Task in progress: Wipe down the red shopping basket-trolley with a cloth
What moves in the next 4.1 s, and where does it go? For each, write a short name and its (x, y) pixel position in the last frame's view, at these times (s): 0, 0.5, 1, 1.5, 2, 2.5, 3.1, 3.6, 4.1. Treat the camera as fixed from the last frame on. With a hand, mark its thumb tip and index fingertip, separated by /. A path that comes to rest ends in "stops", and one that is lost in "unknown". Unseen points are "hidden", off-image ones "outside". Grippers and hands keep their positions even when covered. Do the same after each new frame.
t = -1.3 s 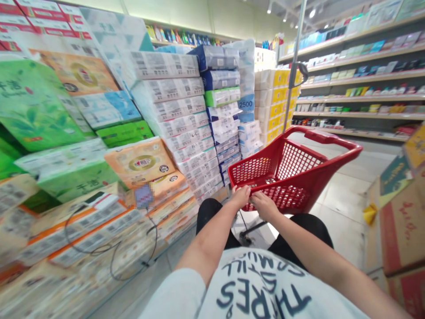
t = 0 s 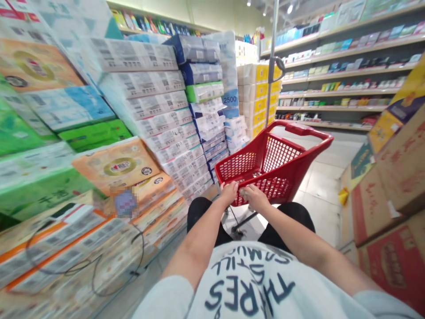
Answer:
red shopping basket-trolley: (266, 173) (263, 170) (262, 168) (260, 164) (258, 163) (257, 162) (260, 164) stops
small white cloth: hidden (241, 184) (245, 182) (238, 177) (239, 177) (240, 175) (240, 175) hidden hidden
left hand: (236, 184)/(239, 187) (235, 184)/(237, 187) (234, 184)/(238, 186) (230, 184)/(233, 175) (235, 186)/(232, 174) (235, 186)/(231, 175) (234, 189)/(232, 176) (232, 188)/(232, 176) (230, 184)/(228, 175)

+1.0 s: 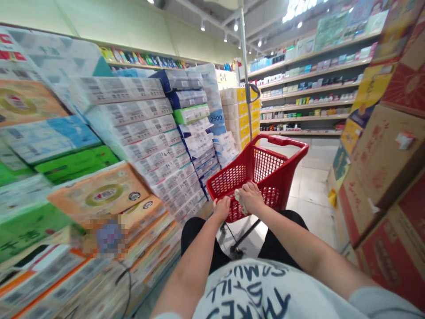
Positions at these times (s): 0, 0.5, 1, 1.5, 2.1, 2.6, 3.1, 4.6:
small white cloth: (238, 196) (230, 192) (232, 191) (232, 189) (232, 190) hidden hidden (243, 196)
left hand: (228, 199)/(232, 201) (224, 200)/(226, 190) (229, 201)/(224, 190) stops
right hand: (240, 195)/(239, 192) (232, 193)/(232, 192) (234, 194)/(230, 191) (236, 190)/(233, 187) (234, 191)/(235, 190) (235, 187)/(236, 188) (232, 186)/(233, 185) (239, 189)/(238, 190)

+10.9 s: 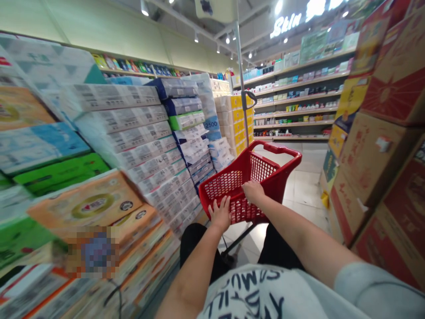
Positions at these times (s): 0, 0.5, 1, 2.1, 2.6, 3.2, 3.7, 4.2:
small white cloth: hidden hidden (233, 194) (232, 199) (229, 199) (225, 199) (231, 209) (231, 202)
right hand: (243, 190)/(244, 192) (238, 195)/(239, 193) (236, 200)/(231, 194) (234, 202)/(232, 199) (233, 195)/(232, 194) (228, 200)/(228, 197) (231, 204)/(230, 200) (231, 203)/(230, 198)

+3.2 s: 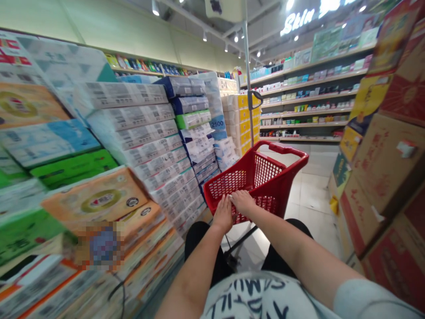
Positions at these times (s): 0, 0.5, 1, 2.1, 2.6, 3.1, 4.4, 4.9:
red shopping basket-trolley: (253, 183) (255, 182) (255, 182) (262, 182) (264, 181) (263, 182) stops
small white cloth: (230, 198) (236, 208) (236, 201) (244, 198) (244, 195) (242, 197) (244, 197) (250, 194)
left hand: (235, 213)/(230, 198) (235, 215)/(232, 198) (234, 213)/(232, 197) (240, 214)/(238, 197) stops
right hand: (233, 200)/(233, 196) (236, 204)/(235, 199) (236, 202)/(235, 197) (246, 200)/(245, 198) (245, 195)/(246, 196) (246, 196)/(246, 197) (245, 196)/(246, 196) (252, 191)/(252, 191)

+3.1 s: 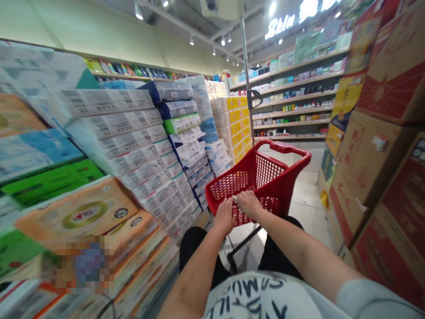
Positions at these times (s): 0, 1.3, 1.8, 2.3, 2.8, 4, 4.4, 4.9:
small white cloth: (235, 199) (237, 199) (243, 196) (244, 194) (250, 190) (248, 191) (240, 191) (234, 196)
left hand: (233, 215)/(232, 199) (230, 217)/(230, 201) (231, 216)/(229, 200) (230, 216)/(228, 199) (230, 217)/(229, 201) (228, 214)/(226, 201) (222, 214)/(219, 201) (218, 217)/(214, 208)
right hand: (238, 198)/(239, 198) (238, 198)/(239, 198) (245, 192)/(245, 192) (248, 190)/(248, 191) (250, 187)/(253, 188) (255, 193)/(247, 188) (245, 194)/(242, 192) (239, 198)/(235, 197)

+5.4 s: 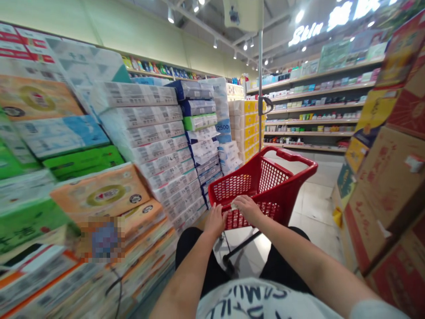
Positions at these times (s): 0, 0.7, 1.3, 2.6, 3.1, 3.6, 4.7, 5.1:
red shopping basket-trolley: (258, 189) (258, 189) (259, 187) (258, 186) (258, 186) (257, 187) (251, 188) (249, 188)
small white cloth: (234, 206) (228, 218) (229, 222) (243, 210) (250, 212) (255, 202) (256, 197) (260, 192)
left hand: (225, 212)/(222, 206) (218, 222)/(223, 204) (219, 222)/(223, 205) (231, 220)/(229, 202) (231, 220)/(229, 203) (227, 218)/(226, 202) (223, 213)/(221, 200) (230, 209)/(231, 201)
right hand: (237, 207)/(232, 204) (232, 220)/(227, 218) (232, 224)/(229, 224) (248, 214)/(242, 211) (255, 213)/(249, 211) (261, 207)/(253, 202) (262, 203)/(253, 198) (265, 197)/(258, 192)

